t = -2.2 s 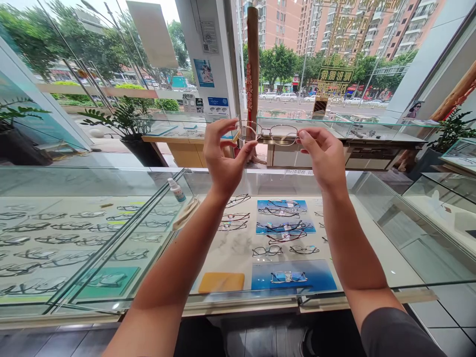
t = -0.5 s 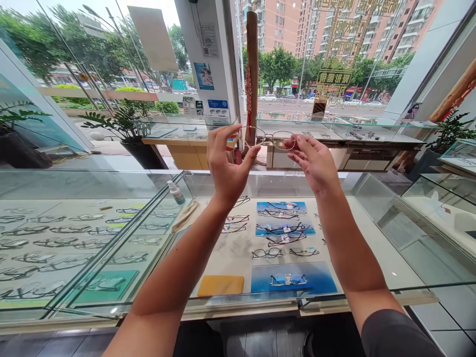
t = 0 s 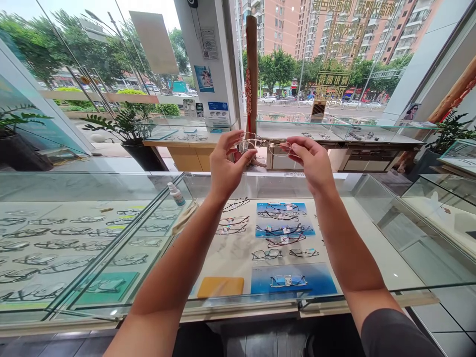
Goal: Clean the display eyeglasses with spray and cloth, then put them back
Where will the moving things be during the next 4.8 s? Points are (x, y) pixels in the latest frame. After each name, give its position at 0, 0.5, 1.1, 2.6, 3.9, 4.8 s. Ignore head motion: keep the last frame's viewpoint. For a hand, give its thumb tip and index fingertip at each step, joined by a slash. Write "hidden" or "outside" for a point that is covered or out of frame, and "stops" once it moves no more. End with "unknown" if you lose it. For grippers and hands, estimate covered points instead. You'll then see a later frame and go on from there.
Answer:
thin gold metal eyeglasses: (268, 145) (266, 156) (268, 159) (233, 211) stops
black-framed eyeglasses: (236, 204) (236, 204) (236, 204) (236, 204) (233, 205) (261, 150)
left hand: (258, 153)/(245, 134) (268, 165)/(264, 143) (262, 159)/(253, 148) (237, 210)/(238, 209) (234, 209)/(233, 201) (264, 151)/(260, 155)
right hand: (290, 143)/(285, 141) (273, 160)/(274, 164) (270, 161)/(272, 163) (275, 173)/(273, 171) (274, 175)/(273, 173) (265, 163)/(275, 161)

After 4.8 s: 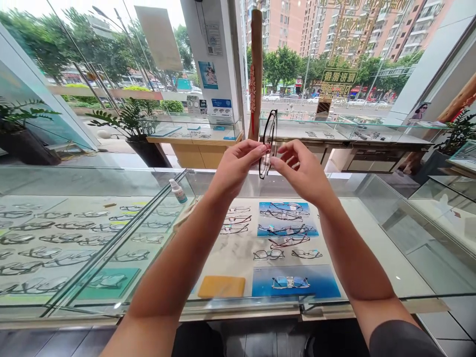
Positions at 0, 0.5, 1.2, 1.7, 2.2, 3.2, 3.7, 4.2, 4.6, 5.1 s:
black-framed eyeglasses: (268, 145) (266, 142) (267, 149) (260, 142) (246, 128) (296, 191) (294, 191) (300, 193) (290, 201) (272, 219)
small spray bottle: (178, 191) (178, 191) (178, 191) (178, 191) (178, 191) (178, 191) (168, 186) (197, 192) (232, 199) (237, 204)
left hand: (270, 147)/(265, 152) (269, 146)/(263, 149) (268, 152)/(261, 156) (262, 145)/(253, 149) (246, 133)/(238, 138) (182, 181)/(186, 167) (176, 183)/(168, 178) unknown
right hand: (270, 160)/(281, 158) (285, 151)/(293, 138) (275, 158)/(268, 154) (278, 159)/(275, 153) (277, 161)/(279, 168) (281, 187)/(279, 178) (285, 187)/(282, 182) (290, 181)/(282, 184) (277, 191)/(270, 197) (264, 201)/(259, 211)

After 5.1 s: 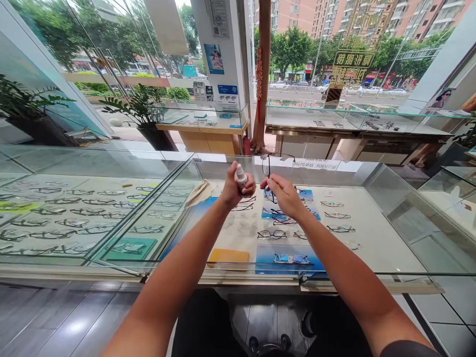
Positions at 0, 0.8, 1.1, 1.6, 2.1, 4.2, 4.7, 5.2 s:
black-framed eyeglasses: (271, 178) (274, 174) (279, 171) (281, 170) (279, 173) (279, 172) (282, 166) (267, 178)
small spray bottle: (241, 178) (252, 185) (257, 189) (207, 161) (176, 176) stops
beige cleaning cloth: (197, 192) (197, 192) (197, 192) (197, 192) (197, 192) (210, 174) (229, 182) (242, 188)
left hand: (232, 156)/(244, 188) (257, 170)/(255, 192) (264, 177)/(257, 196) (212, 151)/(215, 160) (186, 177)/(182, 172) (210, 162)/(200, 155) (233, 167)/(229, 157) (249, 174)/(240, 165)
right hand: (267, 179)/(262, 189) (270, 174)/(265, 186) (274, 170)/(269, 180) (279, 167)/(272, 177) (278, 169)/(271, 177) (276, 170)/(270, 180) (283, 166)/(275, 176) (268, 180)/(261, 193)

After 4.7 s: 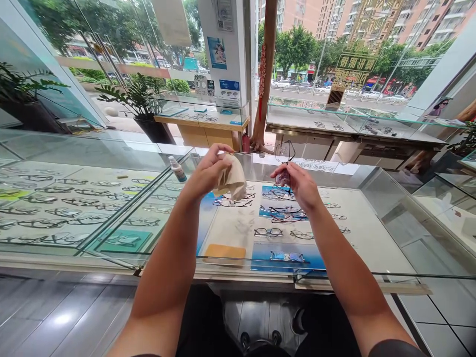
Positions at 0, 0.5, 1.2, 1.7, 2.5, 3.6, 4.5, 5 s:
black-framed eyeglasses: (284, 165) (268, 175) (268, 179) (267, 183) stops
beige cleaning cloth: (233, 177) (245, 183) (257, 183) (261, 178) (264, 172) (263, 175) (261, 176) (262, 172)
left hand: (234, 163)/(231, 153) (251, 171)/(241, 161) (254, 170)/(247, 161) (261, 166)/(254, 173) (265, 171)/(263, 175) (262, 176)/(263, 175) (270, 173)/(264, 178) (263, 172)/(263, 169)
right hand: (285, 164)/(276, 174) (269, 177)/(262, 190) (265, 178)/(260, 190) (261, 183)/(258, 196) (262, 181)/(259, 194) (268, 182)/(264, 190) (265, 184)/(263, 189) (269, 182)/(265, 187)

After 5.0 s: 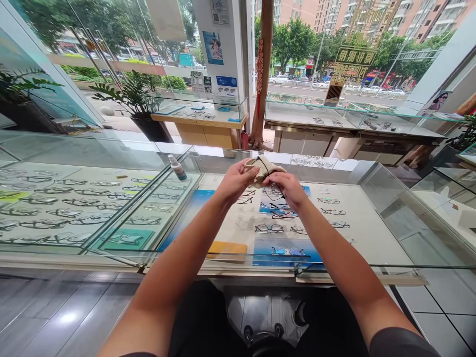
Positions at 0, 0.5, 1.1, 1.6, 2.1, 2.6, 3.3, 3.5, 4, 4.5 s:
black-framed eyeglasses: (268, 180) (266, 182) (281, 164) (271, 167) (271, 169) (273, 166) (295, 159) (291, 161) (294, 158) (304, 157)
beige cleaning cloth: (262, 169) (260, 171) (271, 180) (271, 191) (269, 191) (270, 187) (262, 172) (266, 173) (270, 185) (281, 185)
left hand: (262, 169)/(262, 166) (256, 156)/(258, 169) (262, 165)/(269, 173) (272, 172)/(273, 183) (275, 178)/(275, 179) (277, 179)/(276, 171) (248, 154)/(256, 162) (261, 165)/(255, 171) (276, 181)/(267, 171) (284, 184)/(284, 170)
right hand: (269, 178)/(265, 184) (264, 180)/(261, 186) (282, 163)/(276, 168) (271, 169)/(264, 173) (271, 170)/(264, 172) (274, 167)/(268, 169) (291, 157)/(284, 159) (285, 160)/(279, 163) (276, 165)/(271, 165) (284, 161)/(278, 162)

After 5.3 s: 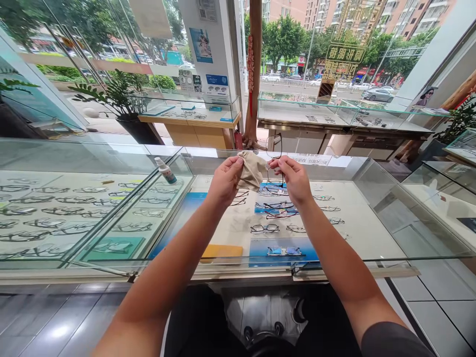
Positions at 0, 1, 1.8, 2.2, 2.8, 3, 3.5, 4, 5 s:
black-framed eyeglasses: (276, 162) (266, 165) (256, 172) (256, 178) (259, 181) (260, 178) (266, 166) (265, 167) (277, 162)
beige cleaning cloth: (251, 170) (253, 177) (251, 179) (252, 178) (251, 176) (251, 173) (261, 191) (256, 188) (187, 167)
left hand: (245, 158)/(243, 161) (249, 164)/(242, 155) (252, 165)/(247, 171) (253, 166)/(253, 172) (248, 159)/(251, 170) (243, 155)/(252, 166) (265, 174)/(267, 185) (264, 170)/(262, 180) (198, 170)/(187, 162)
right hand: (277, 159)/(270, 168) (267, 168)/(264, 176) (255, 177)/(257, 187) (253, 179)/(253, 189) (248, 184)/(250, 189) (255, 176)/(253, 184) (265, 166)/(260, 170) (261, 170)/(255, 172) (282, 164)/(276, 169)

